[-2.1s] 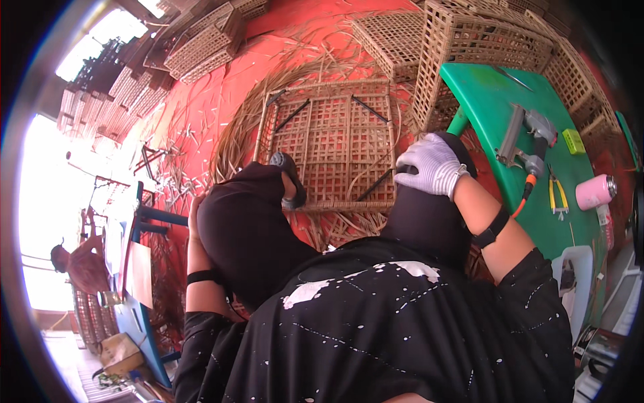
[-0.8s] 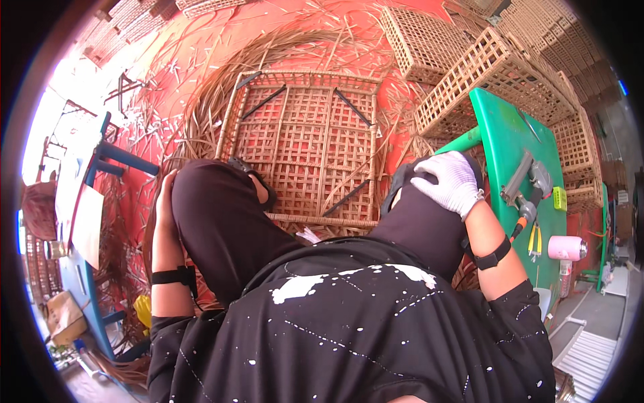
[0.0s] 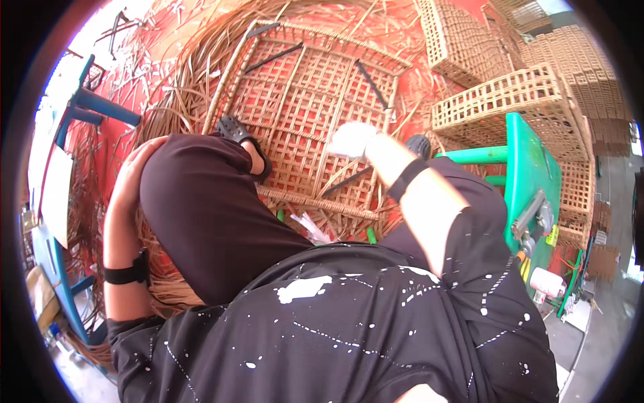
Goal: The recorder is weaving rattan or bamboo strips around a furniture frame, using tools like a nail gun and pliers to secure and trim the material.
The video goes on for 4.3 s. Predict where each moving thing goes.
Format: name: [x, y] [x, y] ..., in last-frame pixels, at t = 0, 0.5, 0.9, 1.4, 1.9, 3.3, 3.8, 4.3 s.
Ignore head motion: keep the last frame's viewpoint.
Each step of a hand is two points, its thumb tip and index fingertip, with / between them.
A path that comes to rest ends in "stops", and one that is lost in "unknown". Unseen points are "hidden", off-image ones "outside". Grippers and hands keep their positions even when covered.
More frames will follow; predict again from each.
long rattan binding strip: [339, 173] [339, 173] [339, 173] [352, 138] [335, 116] [359, 103] [349, 91] [330, 119]
left hand: [155, 143]/[168, 140] [220, 124]/[225, 117] [235, 122]/[240, 115] [284, 58]/[285, 55] [252, 88]/[253, 88] [324, 173]/[315, 176] [313, 174]/[311, 175] [312, 167]/[310, 174]
right hand: [327, 151]/[338, 151] [329, 212]/[332, 213] [339, 176]/[338, 176] [331, 167]/[336, 169] [324, 138]/[313, 153] [348, 107]/[336, 108] [326, 96]/[311, 98] [325, 149]/[330, 149]

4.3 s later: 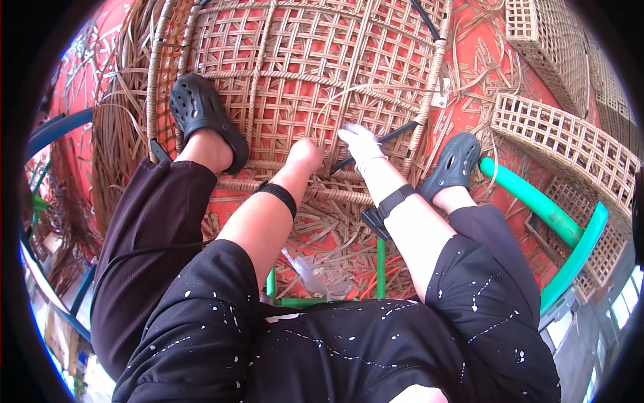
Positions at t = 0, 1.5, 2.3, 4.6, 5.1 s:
long rattan binding strip: [347, 92] [357, 91] [371, 83] [513, 123] [373, 77]
left hand: [317, 148]/[313, 156] [313, 148]/[309, 156] [321, 123]/[316, 130] [338, 173]/[334, 171] [335, 154]/[326, 156]
right hand: [337, 131]/[343, 126] [321, 133]/[322, 136] [326, 138]/[325, 140] unknown

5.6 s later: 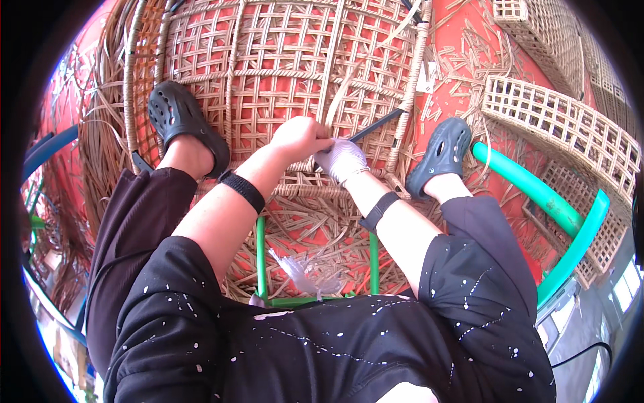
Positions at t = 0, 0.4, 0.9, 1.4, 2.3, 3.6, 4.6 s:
long rattan binding strip: [349, 79] [356, 82] [325, 70] [329, 67] [317, 76] [405, 110] [318, 94]
left hand: [334, 143]/[322, 142] [339, 155]/[331, 148] [311, 177]/[306, 167] [311, 163]/[303, 163] [307, 141]/[301, 149] [319, 147]/[320, 154] [301, 131]/[298, 138]
right hand: [317, 152]/[324, 152] [325, 158]/[329, 160] [310, 175]/[324, 173] [305, 145]/[314, 147] [320, 160]/[324, 143] unknown

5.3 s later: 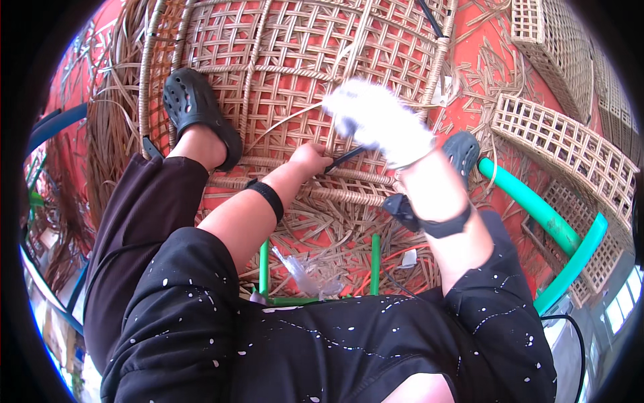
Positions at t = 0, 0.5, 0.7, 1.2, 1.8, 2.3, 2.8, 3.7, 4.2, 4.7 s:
long rattan binding strip: [302, 111] [412, 117] [368, 117] [306, 62] [300, 62] [302, 71] [346, 76] [373, 125] [530, 129] [584, 237]
left hand: [339, 160]/[333, 157] [336, 149]/[328, 152] [331, 142]/[325, 150] [328, 139]/[325, 150] [327, 140]/[324, 149] [329, 140]/[331, 148] [330, 152]/[330, 154] [347, 155]/[340, 153] [345, 150]/[337, 149] outside
right hand: [353, 113]/[346, 110] [565, 35]/[559, 28] [390, 73]/[397, 72] [334, 122]/[338, 127] [327, 122]/[331, 127] [334, 126]/[330, 128] [339, 142]/[344, 142] [409, 114]/[403, 117] unknown

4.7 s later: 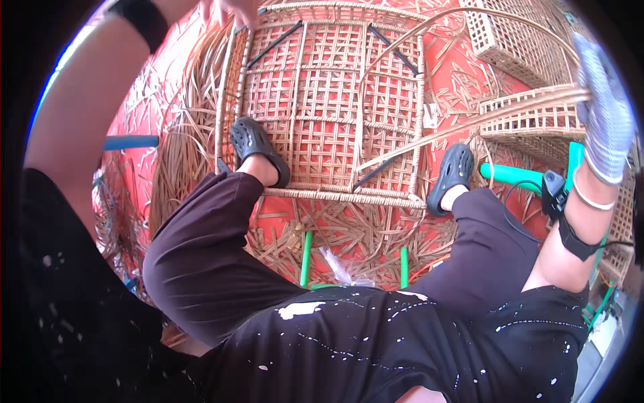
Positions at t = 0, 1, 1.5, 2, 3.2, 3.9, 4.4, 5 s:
long rattan binding strip: [483, 119] [484, 181] [381, 36] [324, 156] [388, 109] [333, 130] [354, 67] [361, 109]
left hand: [265, 58]/[253, 61] [361, 182]/[351, 179] [354, 173]/[352, 179] [352, 175]/[352, 182] [359, 174]/[355, 177] [352, 168]/[358, 173] [354, 167]/[362, 174] [351, 170]/[357, 177]

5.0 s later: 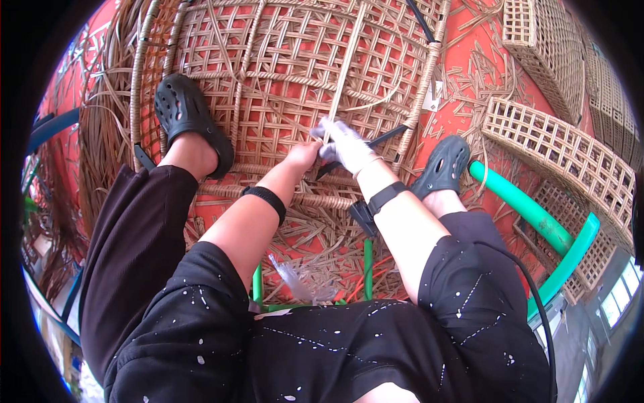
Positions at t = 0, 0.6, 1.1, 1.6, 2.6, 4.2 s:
long rattan binding strip: [347, 65] [383, 99] [364, 108] [349, 56] [424, 69] [276, 66]
left hand: [320, 142]/[326, 152] [335, 148]/[327, 140] [322, 137]/[323, 150] [322, 134]/[328, 146] [335, 131]/[331, 141] [331, 120]/[331, 131]
right hand: [325, 122]/[321, 126] [511, 71]/[499, 43] [456, 38]/[481, 24] [329, 112]/[322, 119] unknown

